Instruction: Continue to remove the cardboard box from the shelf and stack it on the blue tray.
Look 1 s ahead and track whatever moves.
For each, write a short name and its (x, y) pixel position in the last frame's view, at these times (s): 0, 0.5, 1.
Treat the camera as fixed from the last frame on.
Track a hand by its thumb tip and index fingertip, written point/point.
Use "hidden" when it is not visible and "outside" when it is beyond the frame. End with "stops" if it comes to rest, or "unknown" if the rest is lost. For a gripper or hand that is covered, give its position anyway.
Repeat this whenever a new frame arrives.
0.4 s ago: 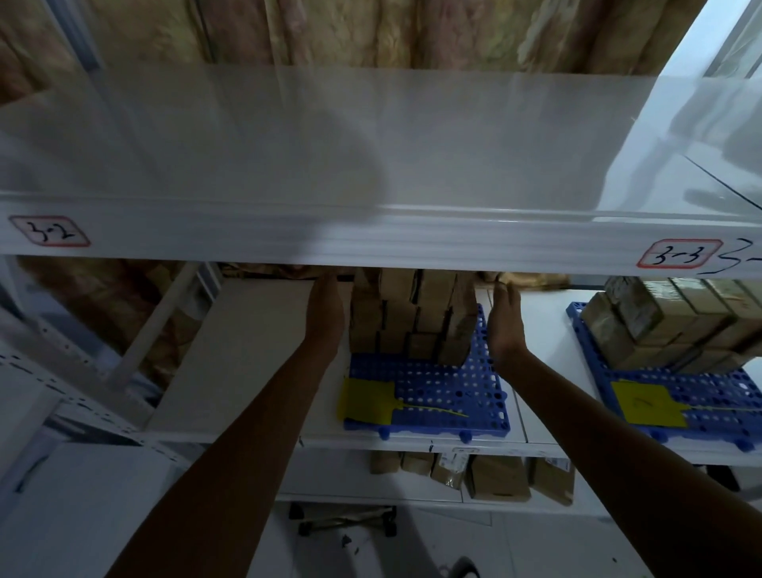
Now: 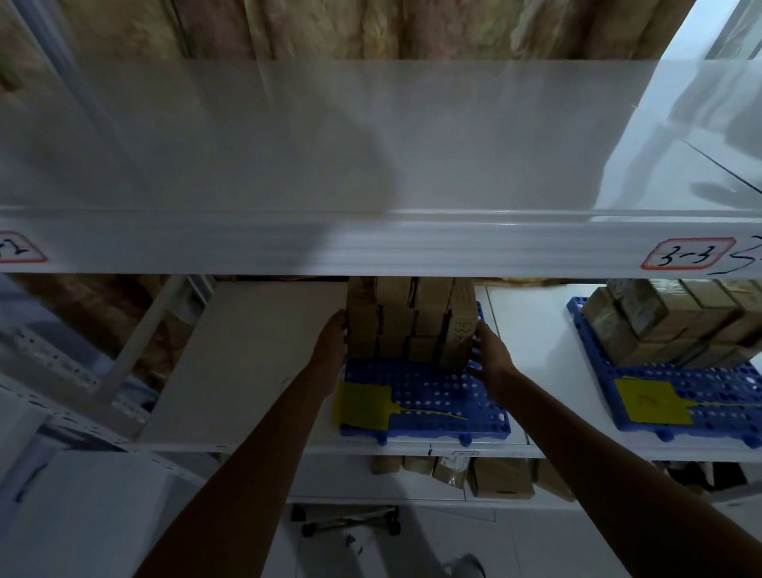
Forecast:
left hand: (347, 309)/(355, 313) (345, 356)/(353, 364) (354, 361)/(356, 363)
right hand: (466, 320)/(456, 331) (479, 373)/(475, 366) (483, 377)/(482, 369)

